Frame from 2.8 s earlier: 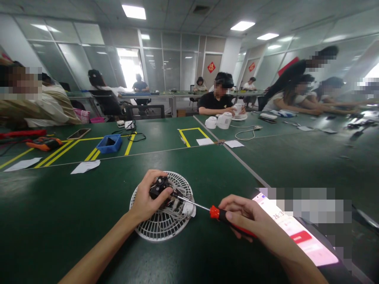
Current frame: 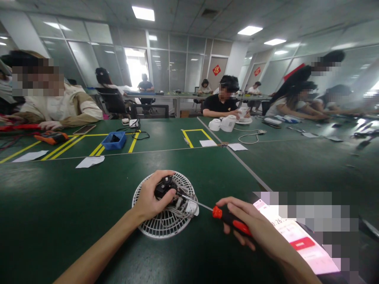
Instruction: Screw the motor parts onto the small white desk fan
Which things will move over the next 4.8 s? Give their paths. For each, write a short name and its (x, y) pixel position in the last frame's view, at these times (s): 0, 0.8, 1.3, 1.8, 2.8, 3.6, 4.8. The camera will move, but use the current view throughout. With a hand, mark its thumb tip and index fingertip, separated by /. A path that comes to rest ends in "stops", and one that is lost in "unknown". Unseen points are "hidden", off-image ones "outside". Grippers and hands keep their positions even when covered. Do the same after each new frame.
right hand: (225, 199)/(216, 205) (222, 206)/(219, 216) (221, 202)/(219, 218) (222, 208)/(225, 205) (225, 212)/(229, 206) (228, 206)/(225, 200) (224, 199)/(219, 195)

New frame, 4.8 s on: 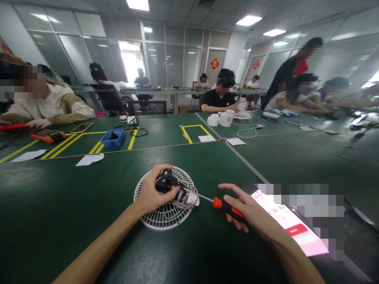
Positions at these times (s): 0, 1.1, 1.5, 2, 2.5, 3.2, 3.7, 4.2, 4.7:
right hand: (222, 192)/(218, 188) (220, 193)/(214, 199) (221, 203)/(223, 195) (221, 196)/(217, 195) (225, 191)/(220, 183) (223, 191)/(218, 194) (221, 203)/(222, 191) (221, 196)/(217, 199) (221, 198)/(221, 195)

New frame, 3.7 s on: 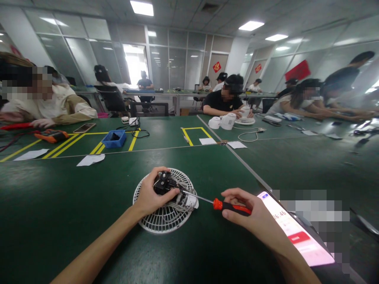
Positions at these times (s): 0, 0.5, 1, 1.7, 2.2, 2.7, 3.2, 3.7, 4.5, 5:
right hand: (220, 208)/(222, 195) (220, 200)/(217, 204) (221, 203)/(221, 199) (222, 199)/(224, 198) (227, 192)/(221, 198) (227, 198)/(226, 196) (227, 197)/(224, 194) (226, 208)/(227, 197) (227, 198)/(228, 193) (225, 196)/(226, 195)

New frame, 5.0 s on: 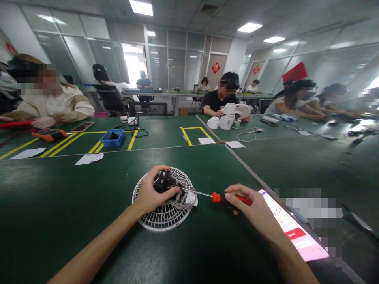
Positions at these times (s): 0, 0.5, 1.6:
red and black screwdriver: (220, 198) (227, 189) (199, 186)
left hand: (176, 186)/(169, 170) (177, 187)/(169, 170) (175, 190)/(159, 164)
right hand: (224, 194)/(225, 193) (233, 188)/(237, 183) (195, 183)/(191, 173)

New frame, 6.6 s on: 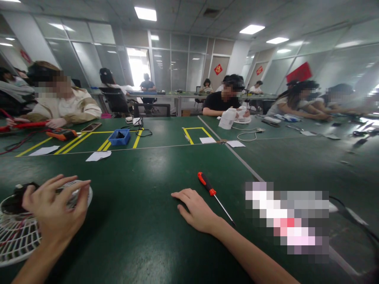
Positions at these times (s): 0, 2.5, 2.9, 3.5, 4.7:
white fan grille with black motor assembly: (33, 221) (33, 221) (93, 203) (142, 188) (170, 183)
right hand: (180, 206)/(171, 197) (184, 200)/(181, 202) (184, 200)/(182, 202) (181, 210)/(179, 211) (179, 219)/(182, 218)

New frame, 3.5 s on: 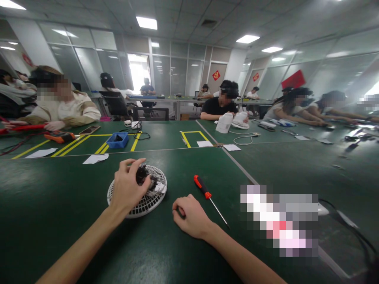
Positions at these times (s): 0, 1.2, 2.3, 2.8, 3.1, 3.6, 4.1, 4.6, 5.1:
white fan grille with black motor assembly: (138, 191) (166, 186) stops
left hand: (147, 175)/(144, 160) (169, 204)/(176, 195) (176, 219)/(180, 215) (174, 214)/(180, 211) (173, 213)/(179, 211) stops
right hand: (176, 213)/(175, 214) (174, 222)/(177, 221) (182, 223)/(181, 220) (178, 217)/(178, 216) (178, 216)/(177, 216) stops

